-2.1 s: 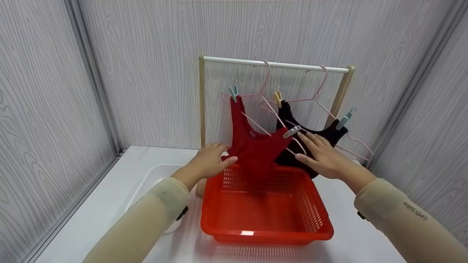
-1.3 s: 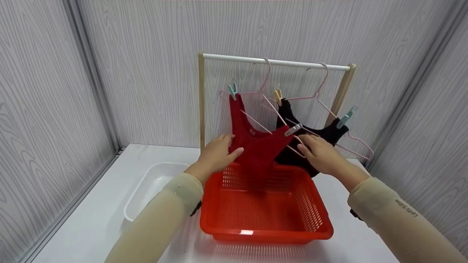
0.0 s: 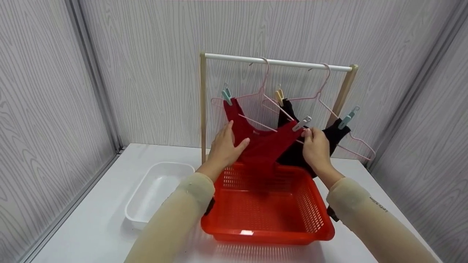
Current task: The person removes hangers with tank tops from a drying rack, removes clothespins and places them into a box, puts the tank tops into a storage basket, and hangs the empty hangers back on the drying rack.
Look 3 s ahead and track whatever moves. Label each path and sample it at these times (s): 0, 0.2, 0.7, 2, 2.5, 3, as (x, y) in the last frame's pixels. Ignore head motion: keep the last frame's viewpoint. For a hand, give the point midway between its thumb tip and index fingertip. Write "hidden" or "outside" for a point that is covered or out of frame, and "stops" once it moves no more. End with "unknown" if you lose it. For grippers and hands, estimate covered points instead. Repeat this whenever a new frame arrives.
pink wire hanger: (261, 93) (264, 91) (272, 90) (278, 98) (277, 100) (275, 102)
red tank top: (260, 148) (259, 148) (262, 147) (266, 156) stops
teal clothespin: (227, 96) (228, 94) (230, 93) (229, 101) (228, 103) (228, 107)
light gray clothespin: (301, 124) (305, 123) (316, 124) (322, 130) (320, 133) (318, 135)
right hand: (302, 129) (305, 129) (317, 129) (322, 135) (320, 138) (318, 140)

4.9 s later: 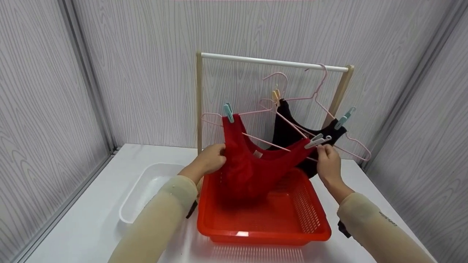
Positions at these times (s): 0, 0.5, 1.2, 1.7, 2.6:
red tank top: (257, 172) (256, 174) (255, 176) (254, 177) (254, 162)
teal clothespin: (229, 113) (227, 115) (226, 120) (224, 122) (234, 109)
left hand: (224, 151) (224, 148) (224, 163) (223, 157) (221, 131)

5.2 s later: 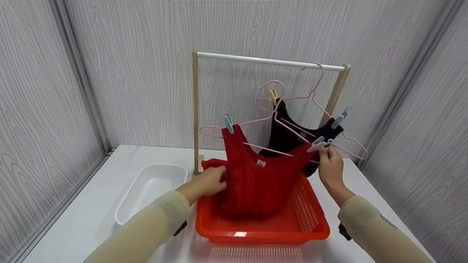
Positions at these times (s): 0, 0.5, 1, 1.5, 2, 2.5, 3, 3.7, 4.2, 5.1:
left hand: (223, 177) (220, 178) (215, 157) (214, 160) (212, 159) (219, 151) (223, 163) (229, 188) (229, 189) (226, 145)

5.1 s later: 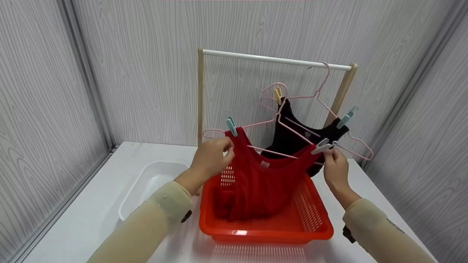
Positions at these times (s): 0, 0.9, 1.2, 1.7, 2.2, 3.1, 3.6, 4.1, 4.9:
teal clothespin: (232, 126) (231, 128) (228, 126) (229, 125) (230, 127) (230, 130) (227, 130) (218, 132) (196, 143)
left hand: (229, 146) (225, 122) (225, 120) (230, 123) (232, 126) (231, 130) (229, 130) (221, 131) (198, 143)

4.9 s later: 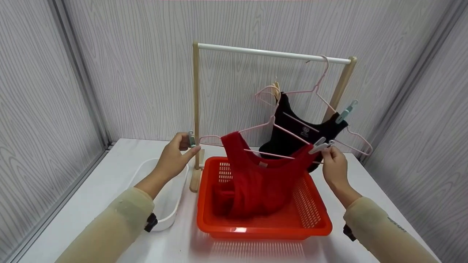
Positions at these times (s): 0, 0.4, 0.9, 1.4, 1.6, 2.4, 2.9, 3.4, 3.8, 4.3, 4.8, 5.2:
teal clothespin: (192, 140) (183, 149) (175, 164) (169, 179) (165, 185) (164, 192) (163, 194) (162, 194) (157, 198) stops
left hand: (195, 140) (185, 149) (176, 164) (170, 179) (165, 187) (161, 193) (159, 195) (159, 194) (161, 187) (169, 169) (186, 141) (199, 132)

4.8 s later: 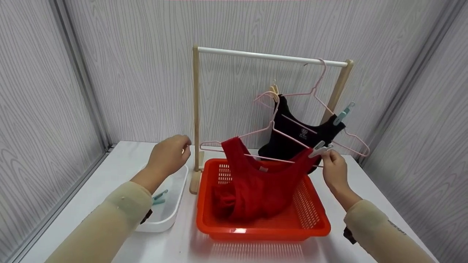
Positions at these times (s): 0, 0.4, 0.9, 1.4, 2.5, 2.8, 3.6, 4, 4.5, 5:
pink wire hanger: (272, 126) (272, 126) (272, 126) (271, 126) (266, 126) (265, 127) (260, 128) stops
red tank top: (260, 188) (260, 188) (260, 189) (260, 189) (242, 168) (241, 169) (239, 169) stops
left hand: (186, 143) (198, 134) (224, 128) (257, 126) (305, 137) (307, 139) (314, 145) (312, 148) (310, 143) (313, 142)

